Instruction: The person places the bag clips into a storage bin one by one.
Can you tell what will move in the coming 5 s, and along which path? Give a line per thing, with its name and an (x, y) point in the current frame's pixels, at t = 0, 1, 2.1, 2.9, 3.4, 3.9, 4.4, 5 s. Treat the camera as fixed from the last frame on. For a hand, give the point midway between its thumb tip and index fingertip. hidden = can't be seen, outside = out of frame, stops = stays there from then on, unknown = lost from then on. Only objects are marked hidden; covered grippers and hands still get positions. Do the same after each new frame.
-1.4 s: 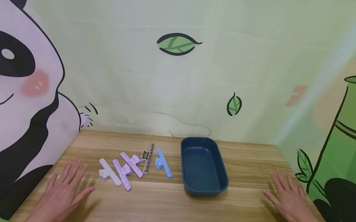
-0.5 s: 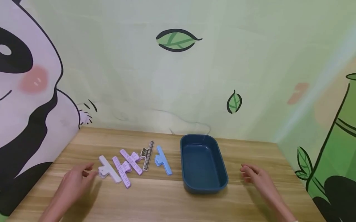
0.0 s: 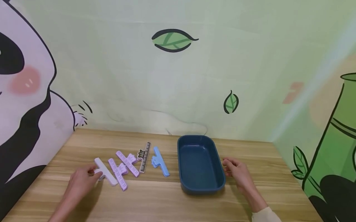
white bag clip: (105, 171) (106, 171) (101, 170) (93, 151) (87, 131) (86, 129) (92, 129) (116, 127)
left hand: (104, 164) (107, 167) (103, 162) (98, 142) (93, 124) (92, 120) (98, 122) (121, 120)

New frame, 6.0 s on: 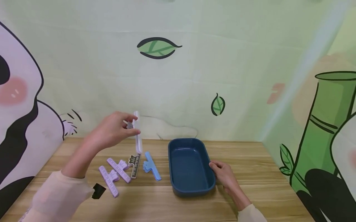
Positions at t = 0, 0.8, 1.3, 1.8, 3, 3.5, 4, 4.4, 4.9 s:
white bag clip: (137, 132) (162, 134) (180, 137) (194, 142) (200, 148) (199, 155) (198, 162) (198, 165) (198, 168)
left hand: (141, 125) (161, 127) (177, 131) (190, 136) (196, 141) (195, 147) (194, 153) (195, 156) (196, 158)

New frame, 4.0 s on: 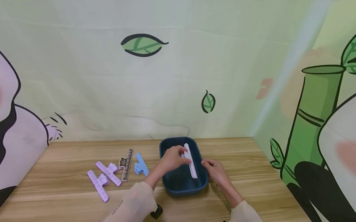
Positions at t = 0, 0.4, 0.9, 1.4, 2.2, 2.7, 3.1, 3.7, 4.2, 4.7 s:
white bag clip: (190, 161) (191, 164) (191, 167) stops
left hand: (186, 152) (188, 155) (189, 157) (189, 159) (190, 155) (188, 150) (178, 149) (159, 150) (141, 152) (128, 153)

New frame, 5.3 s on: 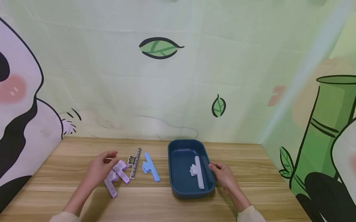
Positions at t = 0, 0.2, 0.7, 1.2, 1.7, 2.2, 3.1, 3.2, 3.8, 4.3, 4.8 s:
piano-key patterned clip: (135, 163) (135, 163) (135, 163) (135, 163) (135, 163) (135, 163) (136, 163) (135, 163) (139, 160) (137, 154) (136, 146)
left hand: (121, 152) (119, 153) (120, 154) (125, 153) (130, 153) (133, 155) (135, 155) (135, 155) (138, 154) (137, 148) (135, 141)

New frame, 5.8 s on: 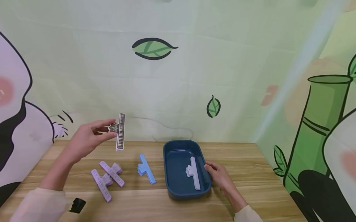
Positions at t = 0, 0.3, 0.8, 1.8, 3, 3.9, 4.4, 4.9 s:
piano-key patterned clip: (120, 132) (120, 132) (129, 133) (155, 139) (181, 156) (184, 165) (183, 168) (184, 170)
left hand: (120, 126) (119, 126) (128, 127) (151, 132) (177, 148) (182, 156) (183, 159) (184, 160)

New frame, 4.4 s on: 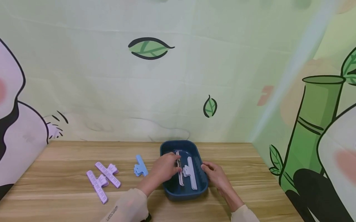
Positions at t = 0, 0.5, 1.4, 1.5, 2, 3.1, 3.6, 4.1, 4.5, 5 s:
left hand: (179, 159) (181, 161) (173, 153) (172, 153) (158, 152) (138, 153) (138, 158) (139, 162) stops

